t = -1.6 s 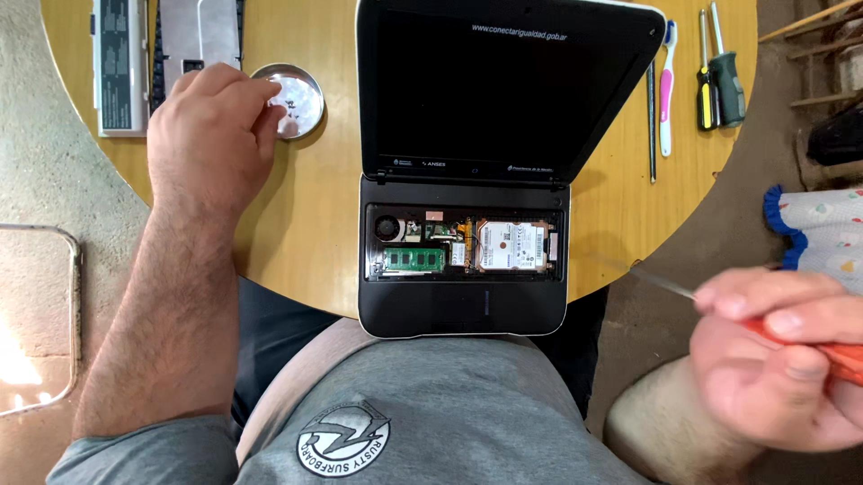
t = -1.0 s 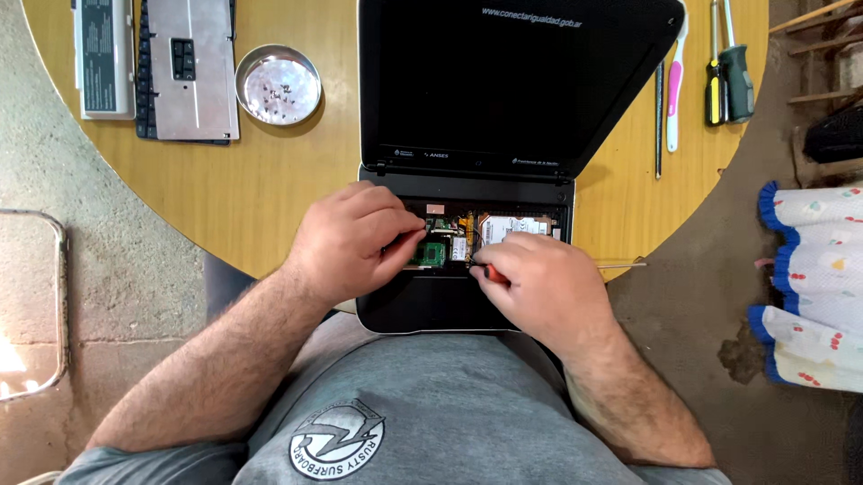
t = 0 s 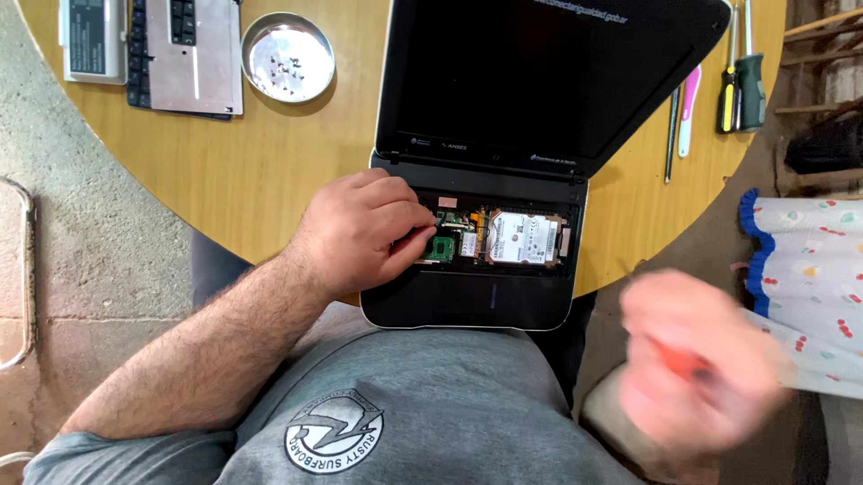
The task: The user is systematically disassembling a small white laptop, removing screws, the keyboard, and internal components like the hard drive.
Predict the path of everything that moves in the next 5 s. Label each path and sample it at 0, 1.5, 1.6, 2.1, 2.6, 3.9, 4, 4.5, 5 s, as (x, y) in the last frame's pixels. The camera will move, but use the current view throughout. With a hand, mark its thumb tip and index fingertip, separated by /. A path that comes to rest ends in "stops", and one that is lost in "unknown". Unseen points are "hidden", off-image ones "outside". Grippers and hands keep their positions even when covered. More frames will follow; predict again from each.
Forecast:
orange-handled screwdriver: (667, 354) (620, 332) (618, 330) (602, 313) (590, 310) (577, 295) (577, 289) (569, 290) (569, 279)
left hand: (431, 223)/(430, 224) (431, 223)/(430, 225) (431, 225)/(431, 225) (431, 223)/(430, 226) (451, 242)/(450, 234) (523, 285)/(517, 273) (523, 285)/(515, 268) (518, 289)/(510, 271) (519, 282)/(516, 270)
right hand: (644, 352)/(662, 327) (682, 383)/(655, 346) (679, 380)/(652, 343) (667, 349)/(618, 335) (696, 313)/(608, 350) (577, 355)/(605, 295) (561, 317)/(620, 268) (539, 319)/(604, 258) (556, 318)/(608, 275)

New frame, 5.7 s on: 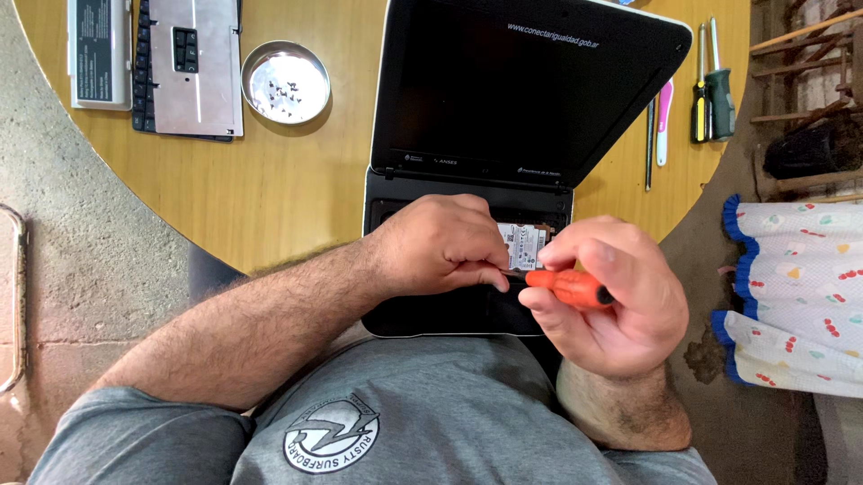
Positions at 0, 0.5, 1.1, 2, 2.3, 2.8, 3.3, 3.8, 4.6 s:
orange-handled screwdriver: (553, 282) (585, 285) (571, 281) (572, 279) (576, 273) stops
left hand: (509, 290)/(503, 272) (488, 235)/(489, 233) (462, 251)/(467, 253) (457, 253)/(454, 255) stops
right hand: (529, 293)/(590, 244) (580, 292)/(671, 250) (562, 287)/(630, 249) (580, 335)/(607, 280) (642, 287)/(628, 270) (628, 274)/(641, 255) (593, 271)/(644, 256) (617, 286)/(630, 254) (588, 265)/(637, 249)

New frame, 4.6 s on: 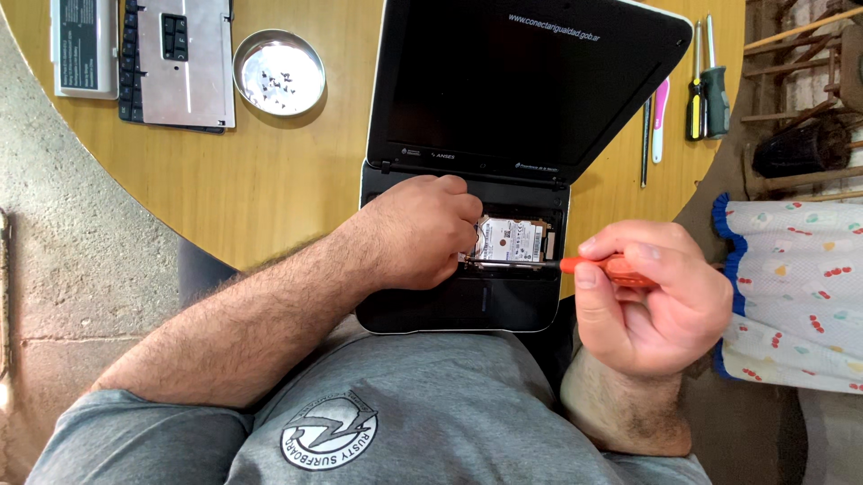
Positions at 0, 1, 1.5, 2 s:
right hand: (588, 262)/(639, 247) (638, 279)/(676, 238) (570, 278)/(640, 260) (601, 278)/(666, 261)

